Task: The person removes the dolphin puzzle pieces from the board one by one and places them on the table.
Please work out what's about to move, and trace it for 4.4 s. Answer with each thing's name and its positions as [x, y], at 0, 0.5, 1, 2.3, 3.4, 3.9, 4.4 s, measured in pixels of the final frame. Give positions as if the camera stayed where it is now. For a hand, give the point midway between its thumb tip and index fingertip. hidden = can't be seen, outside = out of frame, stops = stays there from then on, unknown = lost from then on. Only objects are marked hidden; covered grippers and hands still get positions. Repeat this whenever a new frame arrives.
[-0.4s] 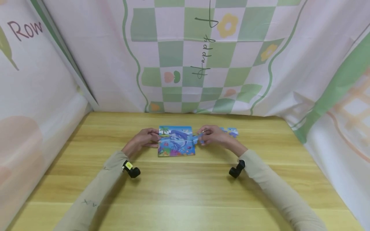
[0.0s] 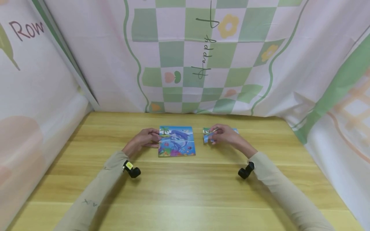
right hand: [218, 135] [219, 137] [221, 141] [221, 143] [216, 142] [209, 144] [201, 142]

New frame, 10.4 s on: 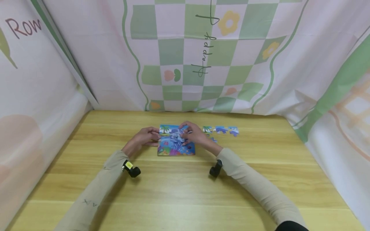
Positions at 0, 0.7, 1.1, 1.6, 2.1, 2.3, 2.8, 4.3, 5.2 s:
blue and white dolphin-body jigsaw piece: [179, 136] [187, 134] [193, 133] [205, 134] [215, 134] [219, 133] [224, 140] stops
right hand: [188, 132] [194, 130] [202, 128] [213, 129] [224, 129] [229, 130] [233, 135] [233, 139] [232, 139]

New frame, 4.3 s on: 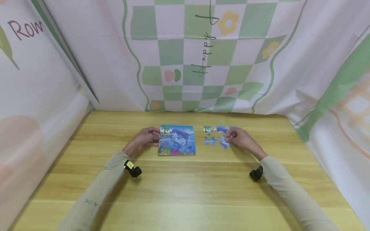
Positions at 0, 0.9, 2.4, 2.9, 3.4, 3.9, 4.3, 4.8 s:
right hand: [233, 139] [232, 138] [219, 132] [208, 133] [196, 137] stops

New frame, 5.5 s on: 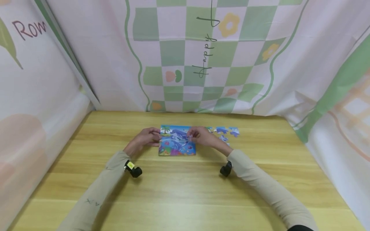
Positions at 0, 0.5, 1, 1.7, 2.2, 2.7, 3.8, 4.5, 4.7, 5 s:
blue ocean jigsaw edge piece: [188, 137] [187, 137] [191, 136] [209, 133] [227, 135] [236, 138] [237, 141] stops
right hand: [196, 140] [195, 141] [201, 136] [221, 131] [236, 132] [246, 136] [249, 141] [248, 138] [245, 136] [237, 134]

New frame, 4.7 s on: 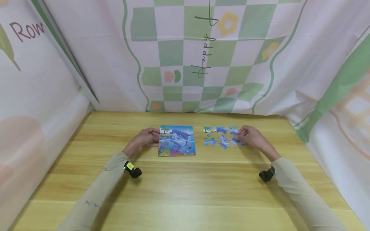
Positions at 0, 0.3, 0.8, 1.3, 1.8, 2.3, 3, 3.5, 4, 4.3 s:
colorful coral jigsaw corner piece: [165, 151] [165, 151] [165, 151] [165, 151] [165, 151] [164, 151] [165, 150] [165, 149] [168, 148] [171, 147]
right hand: [245, 136] [237, 134] [223, 135] [199, 140] [183, 140] [174, 147] [175, 143] [177, 144] [180, 141] [184, 141]

